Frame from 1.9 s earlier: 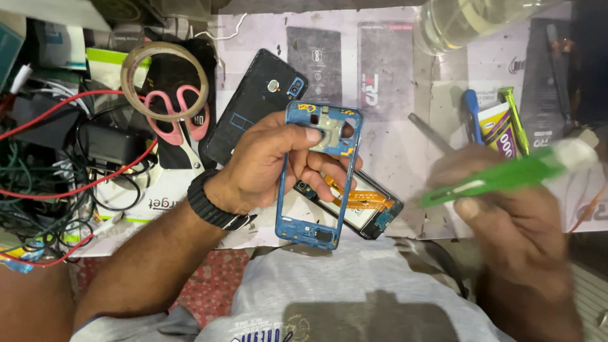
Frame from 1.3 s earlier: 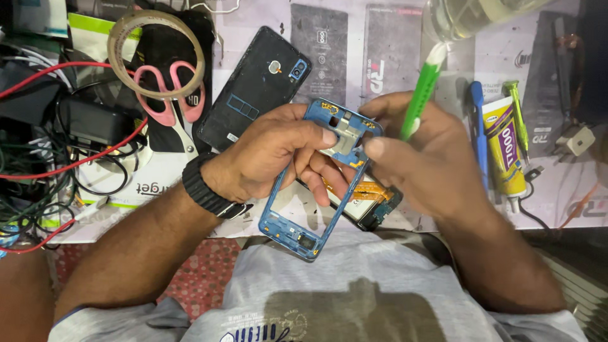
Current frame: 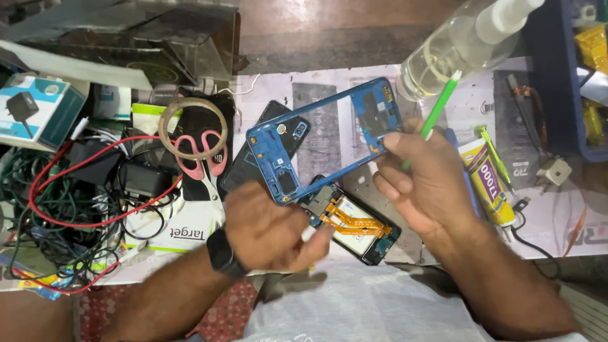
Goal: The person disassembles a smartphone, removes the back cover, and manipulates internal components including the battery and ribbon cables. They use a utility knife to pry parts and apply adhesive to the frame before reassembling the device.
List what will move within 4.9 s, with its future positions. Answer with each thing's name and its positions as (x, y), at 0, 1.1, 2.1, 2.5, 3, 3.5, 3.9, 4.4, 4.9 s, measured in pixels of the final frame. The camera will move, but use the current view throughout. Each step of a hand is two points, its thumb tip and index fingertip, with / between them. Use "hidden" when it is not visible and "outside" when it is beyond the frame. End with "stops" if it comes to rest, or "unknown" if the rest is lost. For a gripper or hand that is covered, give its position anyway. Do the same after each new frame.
blue phone midframe: (325, 141) (302, 168) (310, 179) (302, 184) (297, 189) (297, 189) (297, 190) (294, 193) (289, 197)
green utility knife: (433, 118) (426, 145) (418, 165) (421, 182) (414, 184) (397, 176) (396, 177) (390, 168) (379, 165)
left hand: (327, 222)/(300, 223) (296, 180)/(311, 164) (303, 204)/(317, 192) (296, 206)/(309, 196) (292, 211)/(305, 199) (291, 214)/(305, 204) (291, 215)/(305, 206) (288, 215)/(304, 207) (286, 216)/(300, 208)
right hand: (390, 139)/(397, 131) (410, 157)/(396, 164) (410, 175)/(399, 158) (407, 195)/(404, 170) (390, 201)/(380, 180) (378, 196)/(369, 177) (377, 198)/(365, 180) (379, 190)/(365, 175) (371, 181)/(362, 174)

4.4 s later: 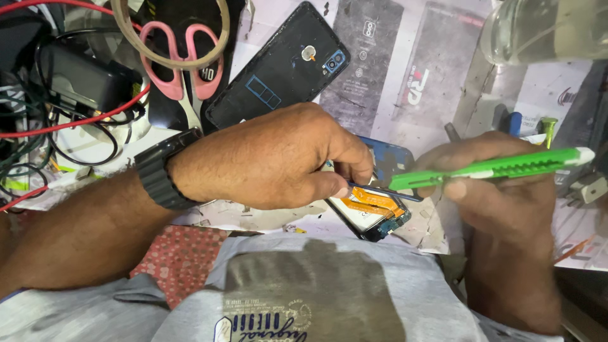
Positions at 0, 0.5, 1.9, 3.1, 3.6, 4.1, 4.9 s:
blue phone midframe: (351, 165) (342, 167) (340, 170) (338, 168) (341, 166) (345, 167) (351, 163)
green utility knife: (489, 169) (467, 156) (454, 157) (452, 156) (457, 159) (456, 155) (464, 152)
left hand: (338, 192)/(360, 186) (333, 191)/(352, 184) (333, 189)/(347, 179) (333, 185)/(345, 179) (333, 187)/(345, 180) (334, 186)/(351, 177) (338, 185)/(356, 175)
right hand: (460, 190)/(449, 166) (446, 173)/(435, 160) (439, 169)/(430, 160) (433, 164)/(425, 158) (438, 168)/(433, 156) (438, 160)/(426, 155) (442, 160)/(432, 153)

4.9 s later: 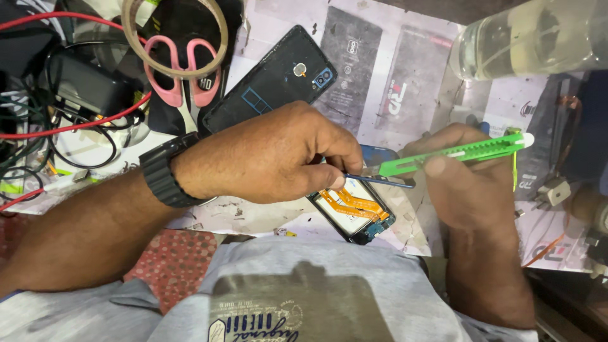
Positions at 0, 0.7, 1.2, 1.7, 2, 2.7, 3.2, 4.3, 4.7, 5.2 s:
blue phone midframe: (350, 162) (362, 158) (372, 173) (386, 130) (386, 120) (386, 119) (370, 122) (368, 146) (371, 135) (372, 136)
green utility knife: (454, 155) (466, 155) (515, 179) (532, 180) (533, 176) (529, 179) (508, 182) (480, 141) (498, 166) (490, 154)
left hand: (338, 184)/(355, 174) (347, 179)/(365, 172) (355, 189)/(377, 179) (376, 188)/(407, 169) (370, 182)/(390, 160) (375, 162)/(393, 140) (384, 164)/(389, 144) (373, 140)/(374, 154) (367, 112)/(374, 130) (368, 101)/(376, 123)
right hand: (434, 161)/(424, 156) (449, 163)/(447, 153) (494, 183)/(495, 158) (485, 169)/(518, 145) (469, 152)/(511, 135) (465, 150)/(509, 135) (445, 153)/(492, 138) (442, 148)/(480, 121) (509, 186)/(504, 165) (404, 165)/(394, 149)

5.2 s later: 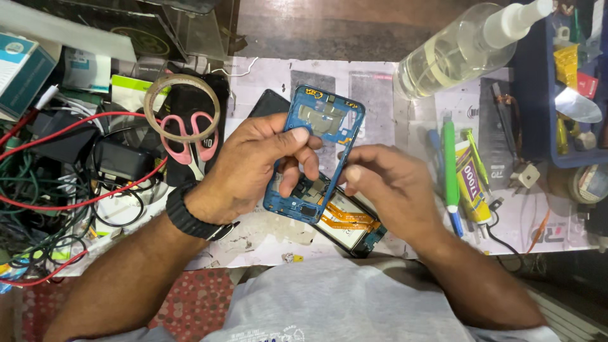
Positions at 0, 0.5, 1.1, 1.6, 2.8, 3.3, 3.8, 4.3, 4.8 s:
blue phone midframe: (314, 155) (311, 158) (299, 154) (296, 159) (332, 207) (315, 212) (321, 208) stops
phone body with orange ribbon cables: (339, 216) (339, 216) (339, 216) (339, 216) (339, 216) (324, 212) (316, 211) stops
left hand: (302, 129)/(316, 145) (291, 117)/(313, 124) (266, 104)/(292, 100) (266, 101)/(300, 103) (233, 151)/(228, 156) (268, 207)/(254, 184) (281, 207)/(281, 185) (280, 200)/(282, 190) (282, 206)/(279, 189)
right hand: (353, 174)/(343, 163) (338, 176)/(332, 169) (339, 206)/(311, 186) (317, 225)/(306, 191) (346, 250)/(357, 207) (341, 250)/(350, 208) (340, 248)/(348, 205) stops

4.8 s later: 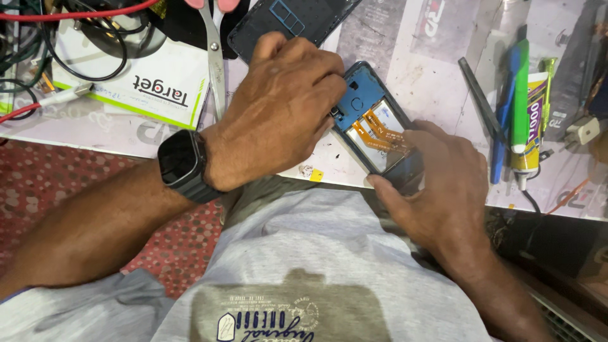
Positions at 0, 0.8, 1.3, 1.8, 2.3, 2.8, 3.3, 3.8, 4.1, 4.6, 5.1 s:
blue phone midframe: (377, 128) (390, 134) (424, 130) (440, 152) (434, 133) (431, 129) (428, 123) (423, 123) (422, 123) (424, 128) (426, 130)
phone body with orange ribbon cables: (373, 131) (387, 136) (422, 132) (438, 154) (429, 135) (425, 131) (422, 125) (417, 124) (416, 125) (418, 129) (421, 131)
left hand: (333, 119)/(339, 94) (344, 164)/(344, 148) (379, 170)/(382, 127) (408, 186)/(456, 81) (409, 161)/(437, 94) (406, 149)/(429, 84) (406, 157)/(424, 93) (405, 164)/(421, 101) (405, 165)/(420, 102) (405, 168)/(420, 110) (406, 171)/(426, 112)
right hand: (376, 184)/(407, 134) (389, 183)/(423, 140) (422, 187)/(481, 137) (435, 214)/(505, 159) (438, 208)/(486, 143) (439, 208)/(468, 126) (432, 197)/(453, 126) (418, 203)/(442, 124) (421, 204)/(441, 125) (421, 206)/(434, 127) (422, 203)/(435, 126)

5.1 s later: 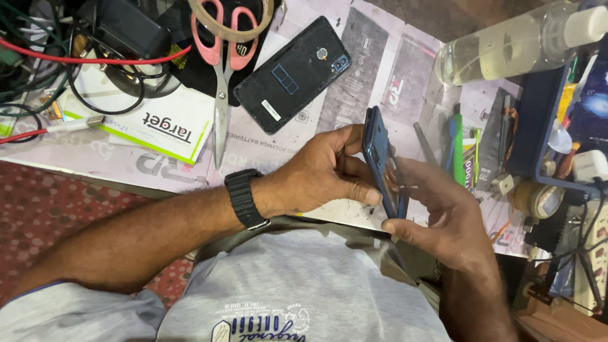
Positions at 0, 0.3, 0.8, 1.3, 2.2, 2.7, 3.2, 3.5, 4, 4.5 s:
blue phone midframe: (388, 166) (385, 166) (373, 180) (370, 182) (383, 184) (383, 185) (387, 182) (395, 179) (397, 178) (399, 190)
phone body with orange ribbon cables: (384, 167) (382, 167) (371, 181) (368, 183) (382, 186) (383, 186) (387, 183) (394, 182) (393, 184) (397, 193)
left hand: (374, 200)/(387, 153) (377, 192)/(384, 128) (363, 178)/(369, 144) (361, 175)/(365, 159) (358, 164)/(369, 153) (360, 164)/(370, 151) (356, 154)/(374, 144) (358, 158)/(376, 140) (360, 160)/(369, 142) (364, 174)/(369, 158)
right hand: (387, 228)/(394, 163) (386, 225)/(394, 164) (392, 230)/(381, 175) (398, 225)/(378, 184) (395, 213)/(410, 197) (395, 215)/(413, 202) (402, 210)/(415, 201) (410, 209)/(421, 198) (415, 209)/(425, 198) (419, 211)/(429, 201)

